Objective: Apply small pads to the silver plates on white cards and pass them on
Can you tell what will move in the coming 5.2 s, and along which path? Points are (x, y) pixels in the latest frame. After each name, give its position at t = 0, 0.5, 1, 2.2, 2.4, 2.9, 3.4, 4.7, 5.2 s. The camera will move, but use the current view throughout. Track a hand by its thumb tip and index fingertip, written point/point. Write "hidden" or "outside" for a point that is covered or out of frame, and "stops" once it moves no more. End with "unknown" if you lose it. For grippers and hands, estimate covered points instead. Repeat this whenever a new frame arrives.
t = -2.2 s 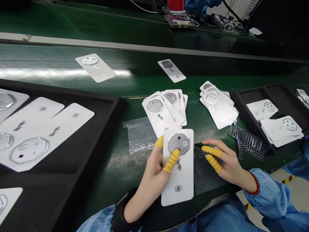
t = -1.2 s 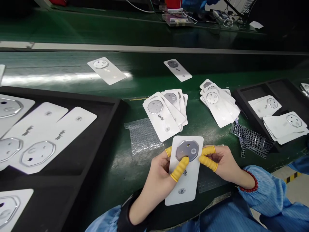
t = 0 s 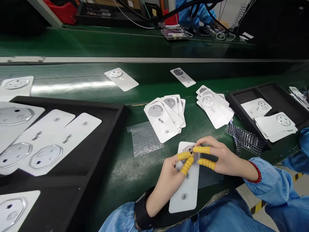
white card with silver plate: (185, 177) (185, 182) (176, 174) (191, 184) (192, 185) (190, 185) (182, 183) (278, 126) (278, 126)
white card with silver plate: (183, 77) (183, 77) (183, 77) (183, 77) (183, 77) (183, 77) (183, 77) (183, 77) (180, 95)
clear plastic backing sheet: (209, 169) (207, 174) (203, 173) (208, 171) stops
left hand: (193, 160)/(197, 158) (190, 166)/(196, 169) (182, 151)/(182, 148) (184, 171)/(186, 161) (184, 172)/(187, 171) (186, 168)/(187, 166) (188, 158)/(185, 151) unknown
right hand: (200, 160)/(192, 154) (201, 160)/(194, 159) (203, 154)/(198, 154) (197, 173)/(189, 164) (200, 172)/(190, 163) (200, 168)/(186, 163) (202, 150)/(193, 142) (262, 93)/(266, 92) unknown

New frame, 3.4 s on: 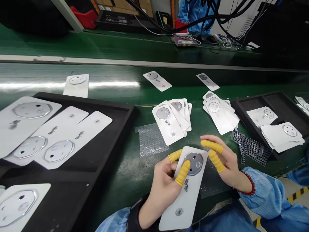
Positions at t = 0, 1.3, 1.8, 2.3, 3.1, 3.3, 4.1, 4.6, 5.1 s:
white card with silver plate: (186, 187) (283, 136) stops
white card with silver plate: (208, 81) (208, 81) (201, 93) (185, 119) (168, 157) (177, 161) (192, 183) (192, 181) (164, 156)
clear plastic backing sheet: (212, 179) (212, 179) (212, 179) (212, 179) (223, 179) (219, 188) (213, 177) (209, 179) (204, 177)
right hand: (209, 155)/(201, 147) (269, 102)/(273, 101) unknown

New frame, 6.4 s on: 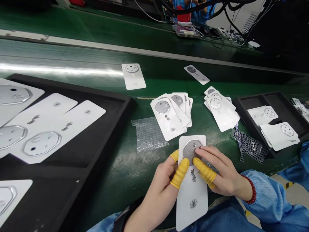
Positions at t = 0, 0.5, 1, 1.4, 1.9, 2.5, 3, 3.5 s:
white card with silver plate: (192, 181) (192, 182) (192, 181) (174, 173) (192, 184) (197, 186) (193, 186) (169, 150)
clear plastic backing sheet: hidden hidden hidden (205, 172) (215, 170) (215, 177) (215, 178) (214, 169)
left hand: (196, 164)/(197, 160) (192, 165)/(196, 161) (193, 157)/(193, 155) (184, 150)/(176, 145) (199, 161)/(201, 160) (201, 169)/(201, 176) (196, 166)/(201, 169) (174, 144)/(145, 123)
right hand: (207, 174)/(194, 166) (208, 178)/(194, 166) (214, 165)/(200, 155) (208, 157)/(202, 153) (213, 157)/(208, 153) (207, 161)/(199, 162) (204, 160)/(200, 159) (218, 148)/(214, 146)

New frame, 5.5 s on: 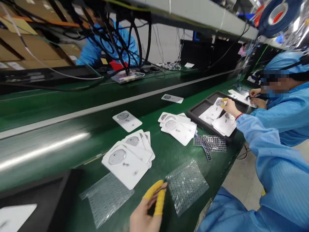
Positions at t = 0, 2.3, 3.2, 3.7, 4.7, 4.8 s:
white card with silver plate: (172, 99) (144, 185) (145, 185) (144, 185) (169, 164) (171, 179)
sheet of small black pads: (211, 143) (211, 143) (210, 147) (212, 153) (183, 198) (173, 221)
left hand: (160, 192)/(160, 184) (136, 178)/(109, 174) (141, 188)/(137, 176) (142, 187)/(137, 176) (151, 172)/(165, 167) (151, 186)/(164, 181)
right hand: (221, 105)/(222, 101) (192, 167)/(191, 154) (216, 153)/(212, 150) (224, 150)/(220, 143) (197, 178)/(180, 161) (179, 186)/(166, 171)

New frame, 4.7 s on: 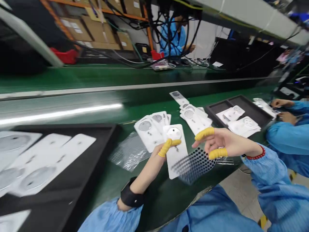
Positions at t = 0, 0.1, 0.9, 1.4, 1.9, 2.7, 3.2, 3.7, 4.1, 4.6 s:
white card with silver plate: (176, 151) (170, 164) (167, 171) (169, 176) (169, 176) (165, 175) (164, 176) (166, 177) (163, 175) (160, 174)
sheet of small black pads: (194, 166) (181, 181) (175, 169) (178, 175) (179, 176) (180, 173) stops
left hand: (173, 141)/(181, 144) (170, 150)/(177, 153) (170, 164)/(174, 159) (171, 169)/(179, 166) (173, 169)/(179, 167) (169, 167)/(167, 154) (170, 170)/(169, 153) (170, 172)/(169, 155) (166, 168)/(165, 153) (166, 162)/(160, 160)
right hand: (209, 155)/(197, 139) (191, 159)/(183, 145) (176, 159)/(172, 161) (179, 163)/(175, 163) (178, 162)/(176, 163) (173, 159)/(171, 163) (178, 163)/(172, 164) (181, 166)/(171, 163) (180, 165)/(170, 165) (175, 164)/(165, 162)

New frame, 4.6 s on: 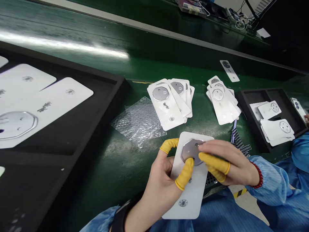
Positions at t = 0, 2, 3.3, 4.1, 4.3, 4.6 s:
white card with silver plate: (188, 175) (171, 156) (191, 175) (190, 173) (181, 168) (187, 168)
white card with silver plate: (230, 71) (240, 65) (220, 101) stops
sheet of small black pads: (211, 180) (211, 180) (206, 158) (203, 155) (201, 154) (204, 155)
left hand: (197, 159)/(184, 150) (177, 139)/(158, 129) (200, 160)/(195, 163) (192, 163)/(193, 166) (187, 157)/(190, 154) (196, 163)/(196, 156)
right hand: (211, 168)/(198, 161) (241, 67)/(239, 69) (197, 157)/(193, 150) (198, 157)/(195, 158) (199, 156)/(194, 155) (197, 157)/(193, 158)

